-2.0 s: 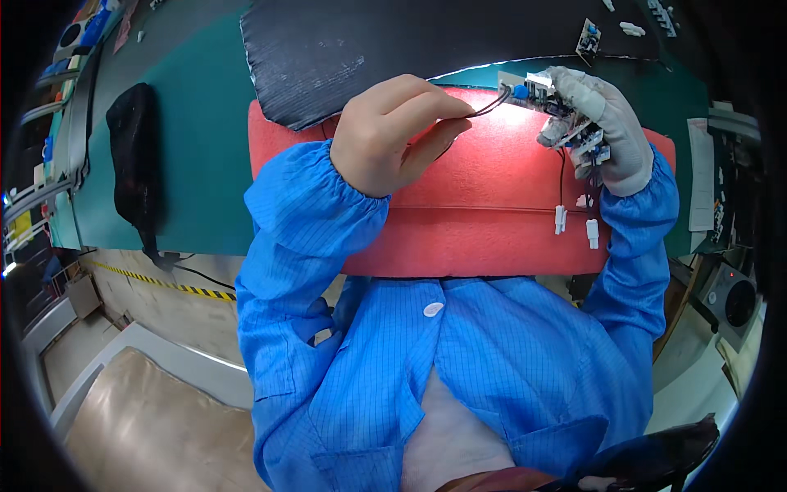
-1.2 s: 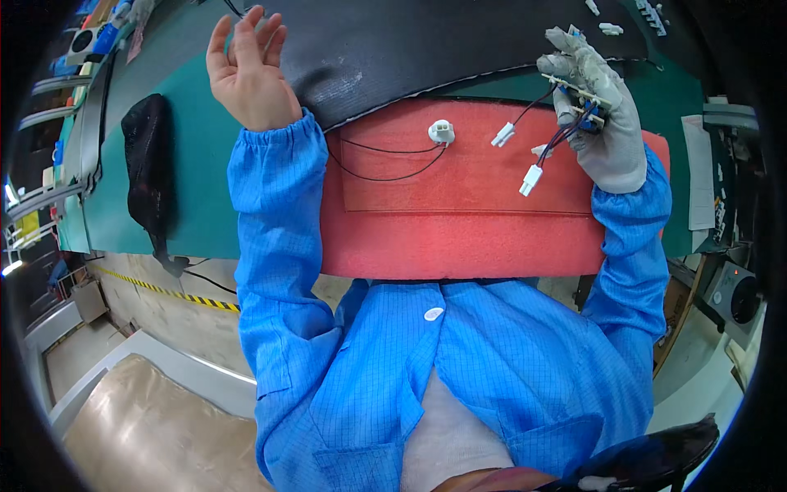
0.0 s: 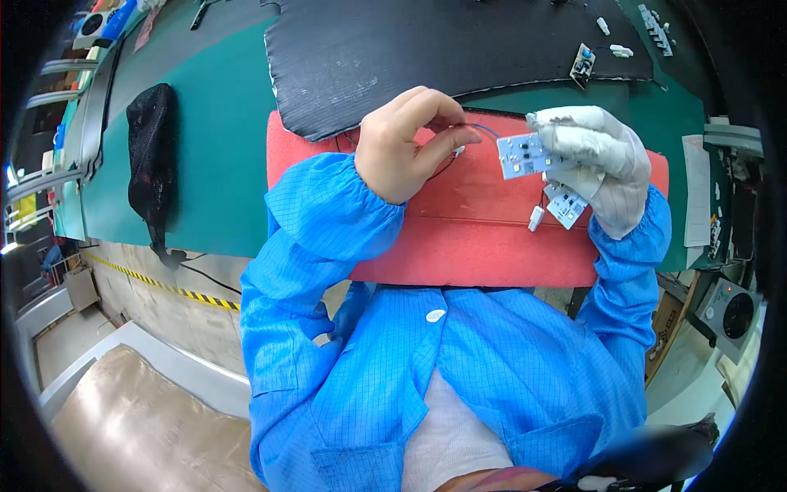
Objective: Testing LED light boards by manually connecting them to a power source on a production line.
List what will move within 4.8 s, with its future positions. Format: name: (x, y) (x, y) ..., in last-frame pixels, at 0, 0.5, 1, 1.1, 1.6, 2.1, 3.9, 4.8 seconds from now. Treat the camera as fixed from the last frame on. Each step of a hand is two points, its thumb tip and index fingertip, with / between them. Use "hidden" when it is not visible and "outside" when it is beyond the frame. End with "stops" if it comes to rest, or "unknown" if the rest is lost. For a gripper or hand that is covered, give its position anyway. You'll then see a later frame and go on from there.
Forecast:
LED board with wire and plug: (531, 154) (526, 166) (526, 115) (526, 111) (521, 105) (400, 3) (182, 33) (182, 33)
LED board with wire and plug: hidden hidden hidden hidden hidden hidden (542, 146) (524, 111)
small bunch of LED boards: (566, 204) (567, 214) (582, 162) (581, 160) (585, 161) (569, 102) (579, 203) (584, 169)
left hand: (473, 138)/(455, 120) (465, 150)/(453, 134) (469, 144)/(458, 133) (468, 143)/(457, 133) (459, 142)/(454, 131) (349, 36)/(354, 32) (462, 146)/(451, 130) (466, 144)/(456, 130)
right hand: (550, 178)/(544, 138) (572, 170)/(553, 141) (559, 103)/(536, 85) (562, 102)/(536, 90) (570, 116)/(548, 98) (594, 84)/(548, 70) (567, 147)/(570, 104) (560, 97)/(536, 90)

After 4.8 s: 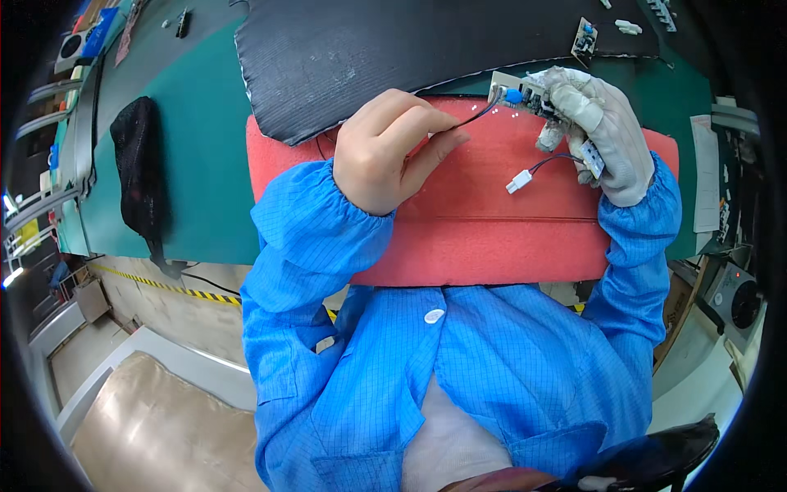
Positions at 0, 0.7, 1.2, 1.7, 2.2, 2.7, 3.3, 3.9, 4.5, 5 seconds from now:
small bunch of LED boards: (592, 159) (569, 114) (535, 92) (527, 87) (514, 89) (503, 104) hidden hidden hidden hidden
LED board with wire and plug: (585, 41) (585, 41) (585, 41) (585, 41) (585, 41) (585, 41) (529, 75) (533, 85) (534, 118) (515, 127)
left hand: (459, 136)/(446, 122) (352, 42)/(341, 15) (443, 111)/(447, 98) (444, 137)/(448, 123) (442, 137)/(448, 118) (449, 143)/(442, 117) (342, 55)/(297, 1) (442, 117)/(451, 104) (439, 134)/(441, 119) (448, 144)/(451, 124)
right hand: (563, 78)/(535, 71) (635, 86)/(544, 48) (567, 129)/(540, 77) (567, 82)/(543, 77) (556, 80)/(538, 79) (558, 101)/(575, 47) (553, 117)/(571, 99) (567, 124)/(566, 97) (553, 157)/(572, 103) (555, 103)/(536, 104)

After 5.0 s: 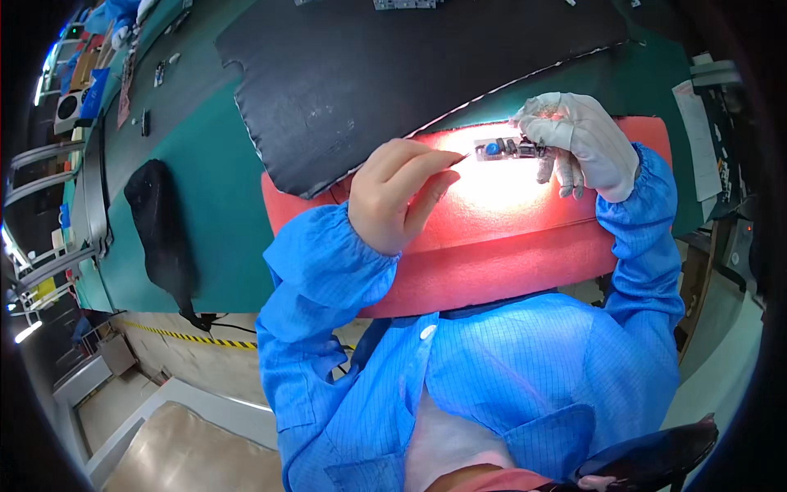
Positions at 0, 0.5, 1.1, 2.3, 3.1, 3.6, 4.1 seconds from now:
LED board with wire and plug: (507, 149) (501, 121) (285, 29) hidden hidden hidden hidden
stack of wired LED boards: outside outside outside outside (576, 145) (548, 164) (576, 209)
LED board with wire and plug: hidden hidden hidden hidden hidden (511, 94) (525, 168)
left hand: (450, 175)/(450, 158) (438, 166)/(441, 153) (252, 97)/(252, 87) (355, 283)/(396, 275) (460, 155)/(469, 136) (450, 141)/(457, 130) (448, 180)/(451, 162)
right hand: (539, 118)/(524, 122) (535, 103)/(523, 115) (537, 96)/(518, 108) outside (591, 60)/(516, 90) (553, 107)/(517, 120) (571, 176)/(551, 151)

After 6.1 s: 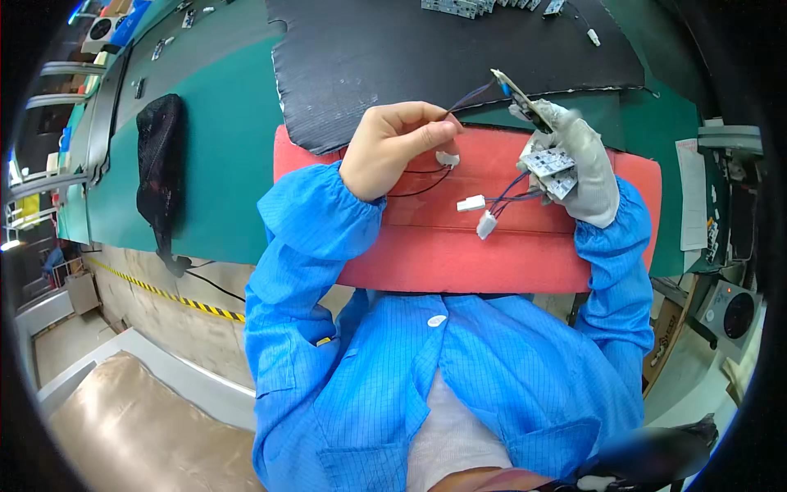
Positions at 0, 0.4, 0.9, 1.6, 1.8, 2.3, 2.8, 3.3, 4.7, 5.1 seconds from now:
stack of wired LED boards: (552, 172) (555, 184) (574, 174) (568, 165) (564, 164) (564, 168) (568, 205) stops
LED board with wire and plug: (521, 100) (526, 109) (528, 131) (521, 116) (518, 117) (522, 117) (527, 164) (528, 177) (528, 170) (531, 171)
left hand: (456, 132)/(463, 131) (466, 159)/(457, 135) (462, 162)/(455, 144) (448, 146)/(444, 137) (444, 142)/(441, 134) (447, 155)/(444, 142) (443, 167)/(448, 150) (490, 208)/(509, 208) (499, 240)/(470, 246) (492, 223)/(474, 234)
right hand: (563, 101)/(523, 108) (552, 141)/(538, 110) (564, 143)/(547, 113) (549, 150)/(540, 99) (555, 122)/(548, 131) (559, 117)/(545, 140) (564, 195)/(564, 146) (552, 204)/(561, 153) (556, 209)/(560, 154) (571, 218)/(558, 160)

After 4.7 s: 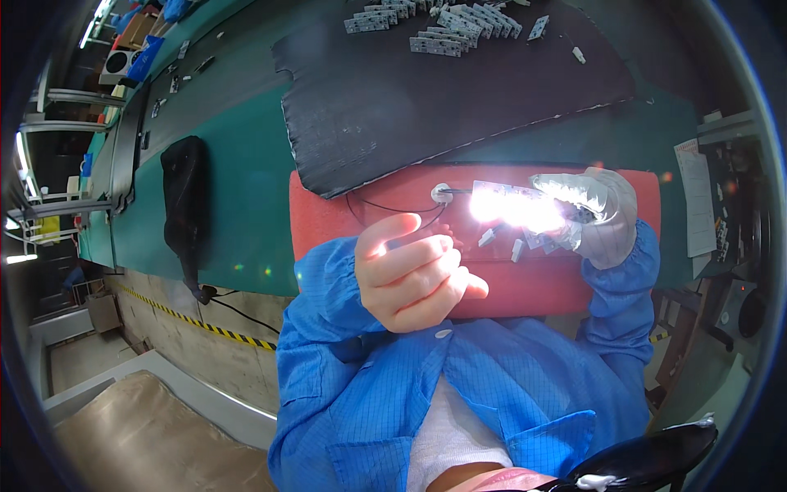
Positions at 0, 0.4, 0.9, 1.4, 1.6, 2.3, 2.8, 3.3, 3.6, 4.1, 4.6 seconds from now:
stack of wired LED boards: (551, 237) (548, 240) (549, 240) (549, 242) (549, 241) (553, 204) (557, 204) (549, 209) (556, 186) (544, 184) (548, 188)
LED board with wire and plug: (513, 204) (512, 206) (509, 209) (510, 210) (510, 209) (511, 160) (510, 165) (504, 157) (466, 154) hidden hidden
left hand: (482, 272)/(454, 279) (476, 257)/(459, 267) (495, 255)/(474, 262) (493, 255)/(472, 261) (491, 253)/(470, 258) (454, 224)/(434, 215) (449, 207)/(435, 199) (459, 194)/(450, 177) (418, 137)/(428, 139) (462, 170)/(470, 157) (473, 203)/(475, 187)
right hand: (540, 238)/(543, 185) (550, 247)/(538, 193) (539, 236)/(540, 190) (541, 246)/(538, 196) (541, 242)/(539, 190) (540, 182)/(541, 160) (540, 166)/(540, 171) (533, 184)/(537, 166) (571, 134)/(528, 148) (542, 149)/(520, 126) (554, 137)/(523, 128)

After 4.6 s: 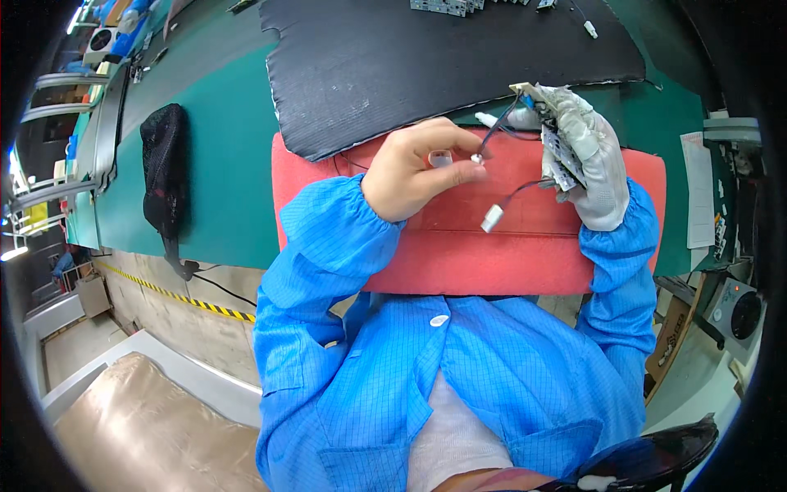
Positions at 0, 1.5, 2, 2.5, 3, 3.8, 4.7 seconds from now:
stack of wired LED boards: (559, 157) (569, 175) (568, 167) (542, 152) (552, 199) (573, 209) (565, 167)
LED board with wire and plug: (534, 106) (513, 130) (518, 120) hidden hidden hidden hidden
LED board with wire and plug: hidden hidden hidden hidden (516, 128) (513, 153) (477, 95)
left hand: (476, 168)/(479, 152) (437, 164)/(441, 147) (442, 158)/(438, 140) (402, 103)/(407, 90) (442, 140)/(446, 130) (442, 165)/(445, 146) (403, 110)/(401, 106)
right hand: (569, 103)/(534, 92) (550, 118)/(530, 115) (570, 111)/(531, 119) (550, 146)/(522, 101) (532, 146)/(513, 123) (540, 151)/(524, 134) (582, 102)/(539, 97)

